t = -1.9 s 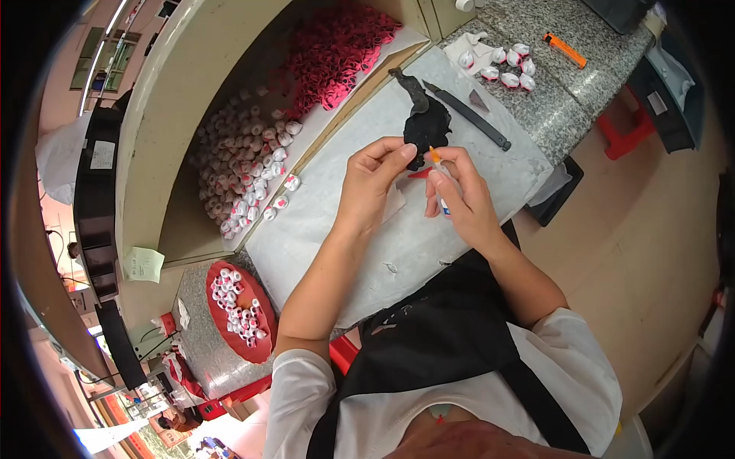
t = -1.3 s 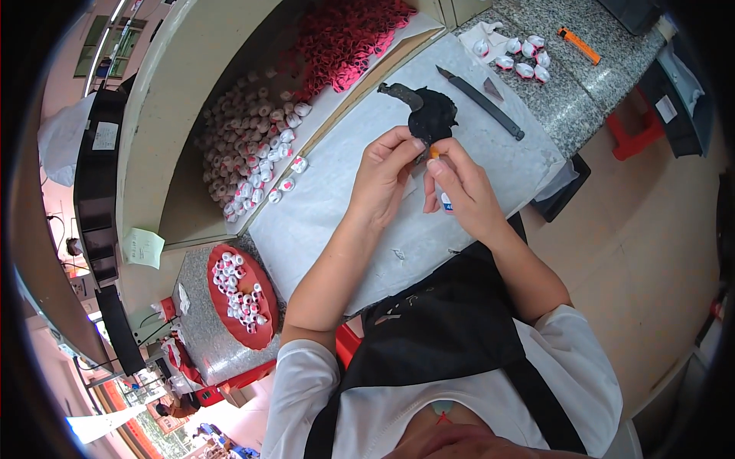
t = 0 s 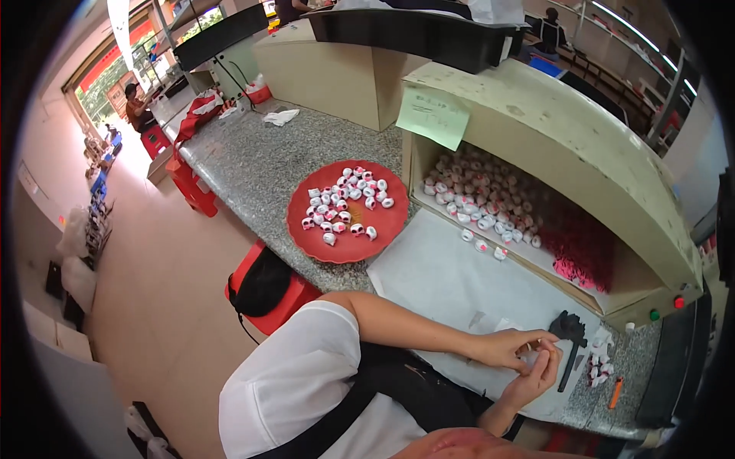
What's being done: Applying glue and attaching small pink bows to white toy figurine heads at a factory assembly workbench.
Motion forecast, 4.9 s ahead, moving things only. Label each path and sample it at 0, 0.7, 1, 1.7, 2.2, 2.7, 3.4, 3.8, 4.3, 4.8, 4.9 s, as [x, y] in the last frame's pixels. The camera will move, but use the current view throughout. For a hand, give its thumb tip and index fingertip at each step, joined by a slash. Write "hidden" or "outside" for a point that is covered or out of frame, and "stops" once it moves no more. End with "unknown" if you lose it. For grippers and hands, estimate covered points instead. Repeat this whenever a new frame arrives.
translucent glue bottle with orange needle tip: [532, 358] [469, 317] [470, 328] [465, 336] [458, 340] [459, 345] [460, 346] [458, 344] [461, 344] [467, 338] [470, 338]
black craft knife: [568, 366] [577, 352] [582, 352] [587, 354] [512, 342] [506, 351] [508, 353] [507, 350] [513, 349] [586, 353] [582, 348]
left hand: [526, 373]/[557, 337] [483, 306]/[491, 308] [487, 313]/[488, 321] [485, 319]/[484, 330] [482, 323]/[480, 335] [485, 326]/[481, 341] [485, 324]/[482, 344] [486, 328]/[479, 338] [486, 324]/[479, 342] [490, 323]/[486, 337] [491, 323]/[488, 334]
right hand: [545, 351]/[541, 344] [578, 355]/[595, 340] [583, 364]/[597, 350] [585, 362]/[599, 344] [516, 357]/[510, 333] [516, 363]/[509, 338] [517, 364]/[510, 340] [514, 364]/[509, 338] [513, 363]/[508, 339] [579, 368]/[596, 344] [580, 361]/[592, 341]

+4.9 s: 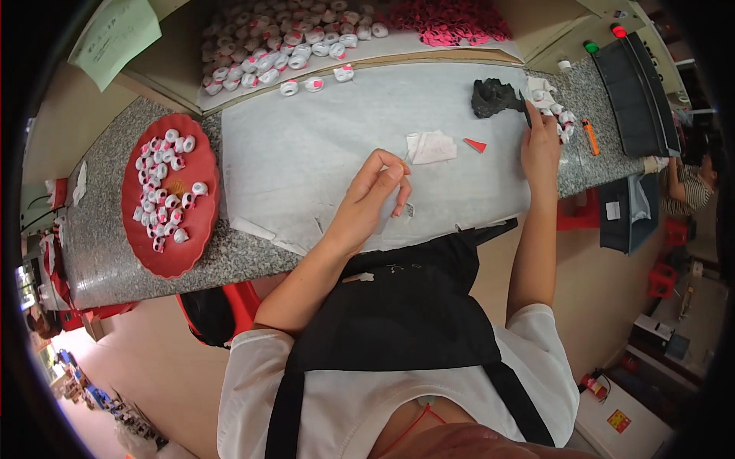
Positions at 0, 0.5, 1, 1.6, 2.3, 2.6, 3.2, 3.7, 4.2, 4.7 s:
translucent glue bottle with orange needle tip: [388, 200] [389, 199] [388, 194] [377, 188] [381, 191] [378, 159] [451, 160] [453, 156] [457, 156] [453, 165]
black craft knife: [527, 115] [520, 136] stops
crumpled black rag: [494, 98] [434, 137] [438, 145] [528, 81] [501, 87] stops
left hand: [398, 165]/[406, 177] [398, 166]/[401, 172] [403, 171]/[401, 175] [382, 169]/[389, 175] [386, 169]/[393, 174] [377, 157]/[381, 149] [301, 139]/[297, 117] [327, 179]/[320, 146] [336, 121]/[330, 102] [328, 123]/[323, 104]
right hand: [534, 130]/[533, 103] [454, 144]/[449, 131] [460, 134]/[466, 127] [546, 100]/[551, 94] [525, 145]/[523, 125] [424, 178]/[418, 139] [442, 166]/[451, 134] [446, 162]/[454, 136] [450, 160]/[455, 136] [443, 173]/[449, 147]

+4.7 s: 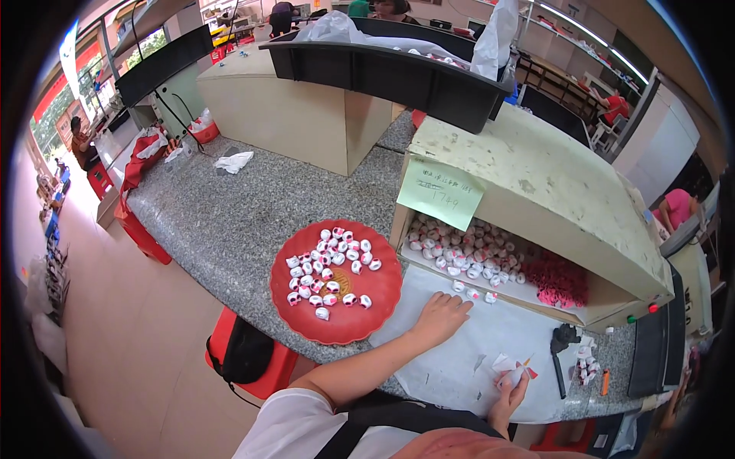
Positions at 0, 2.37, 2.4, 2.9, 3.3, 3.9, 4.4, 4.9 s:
translucent glue bottle with orange needle tip: [516, 376] [498, 322] [497, 322] [527, 332] [538, 378] [542, 359] [540, 364] [521, 379]
white cat figurine head with pink bow: [490, 297] [490, 297] [490, 297] [490, 297] [491, 295] [489, 337] [482, 342] [485, 347]
left hand: [464, 317]/[469, 304] [443, 291]/[450, 277] [443, 291]/[449, 277] [447, 295]/[453, 280] [489, 303]/[498, 292] [493, 344]/[496, 335] [482, 348]/[484, 329] [485, 356]/[488, 333]
right hand: [508, 379]/[518, 365] [486, 331]/[498, 312] [487, 330]/[499, 312] [521, 335]/[528, 317] [537, 380]/[544, 362] [541, 365]/[546, 354] [545, 367]/[552, 352] [511, 395]/[533, 378]

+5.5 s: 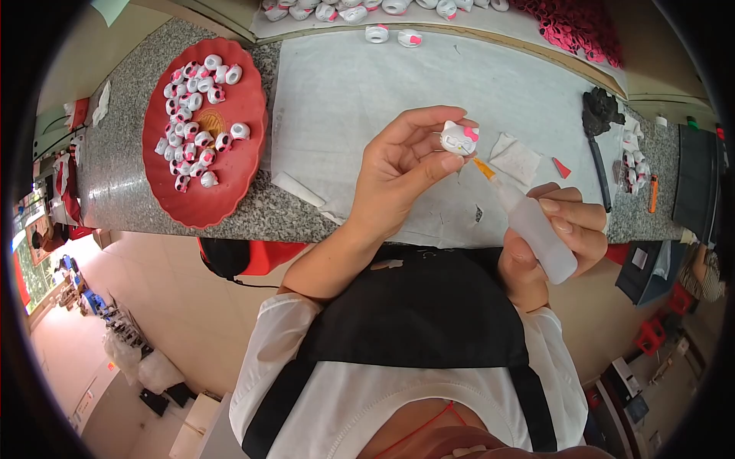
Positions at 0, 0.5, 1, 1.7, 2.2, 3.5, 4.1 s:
translucent glue bottle with orange needle tip: [534, 229] [540, 225] [534, 228] [529, 229] [542, 219] [566, 148] [525, 161]
white cat figurine head with pink bow: [459, 139] [460, 139] [462, 140] [464, 145] [465, 142] [450, 125] [462, 141]
tiny pink toy sunglasses: hidden hidden hidden hidden hidden [518, 133] [466, 153]
left hand: [459, 161]/[456, 112] [460, 160]/[459, 112] [463, 164]/[463, 117] [462, 165]/[469, 127] [464, 163]/[470, 123] [452, 148]/[446, 107] [460, 158]/[466, 124]
right hand: [491, 248]/[561, 227] [513, 242]/[567, 223] [505, 242]/[561, 223] [499, 248]/[551, 222] [503, 226]/[565, 213] [525, 136]/[530, 127] [480, 161]/[489, 151]

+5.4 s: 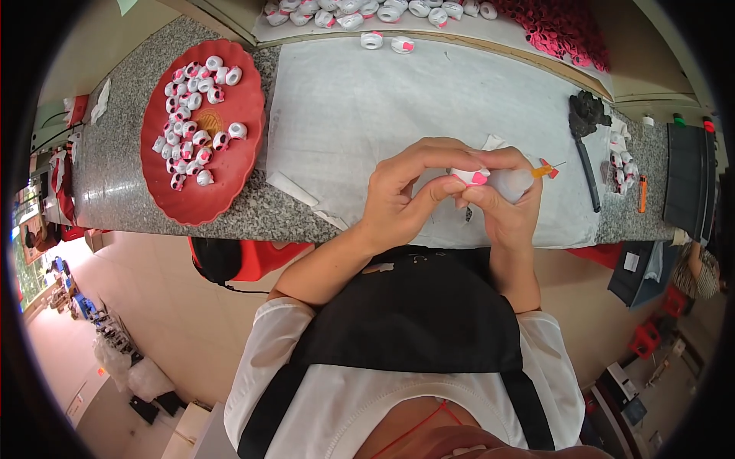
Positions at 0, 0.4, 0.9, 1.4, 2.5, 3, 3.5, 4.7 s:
translucent glue bottle with orange needle tip: [513, 181] [511, 174] [510, 177] [512, 176] [525, 183] [513, 155] [515, 155] [541, 214]
white cat figurine head with pink bow: [470, 174] [469, 158] [469, 165] [466, 160] [488, 172] hidden hidden hidden
white cat figurine head with pink bow: [402, 45] [402, 45] [402, 45] [402, 45] [402, 45] [402, 45] [405, 40] [455, 143]
left hand: [460, 184]/[467, 163] [458, 169]/[470, 145] [459, 182]/[468, 153] [456, 173]/[463, 146] [472, 188]/[483, 163] [325, 75]/[330, 48] [399, 59]/[412, 49] [452, 164]/[453, 120]
right hand: [467, 192]/[473, 158] [470, 177]/[467, 140] [474, 179]/[468, 142] [473, 175]/[464, 138] [486, 190]/[488, 153] [493, 164]/[518, 125] [511, 168]/[511, 127] [524, 243]/[568, 204]

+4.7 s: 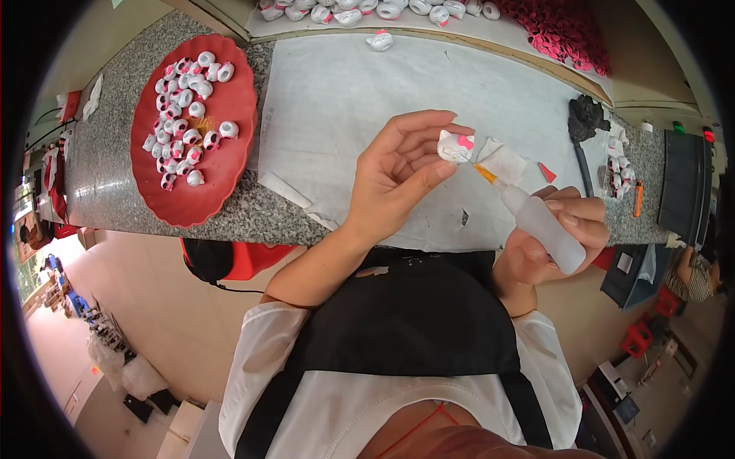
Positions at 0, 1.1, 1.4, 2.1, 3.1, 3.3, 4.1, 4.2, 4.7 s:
translucent glue bottle with orange needle tip: [542, 224] [535, 227] [530, 226] [525, 227] [546, 40] [547, 40] [542, 173] [527, 170] [518, 166]
white cat figurine head with pink bow: [456, 147] [457, 148] [460, 150] [455, 151] [438, 130] [437, 132] [449, 139] [454, 144] [458, 151]
tiny pink toy sunglasses: hidden hidden hidden hidden hidden hidden [485, 172] [466, 171] [461, 162]
left hand: [451, 168]/[453, 123] [452, 167]/[454, 123] [455, 169]/[460, 127] [455, 170]/[463, 132] [437, 150]/[434, 107] [437, 151]/[435, 108] [446, 158]/[446, 119] [447, 160]/[451, 126] [453, 168]/[456, 133]
right hand: [525, 253]/[570, 213] [504, 245]/[560, 224] [503, 245]/[557, 224] [497, 241]/[549, 221] [532, 39]/[549, 36] [534, 37]/[549, 33] [501, 170]/[507, 161] [484, 172]/[491, 164] [477, 167]/[483, 155]

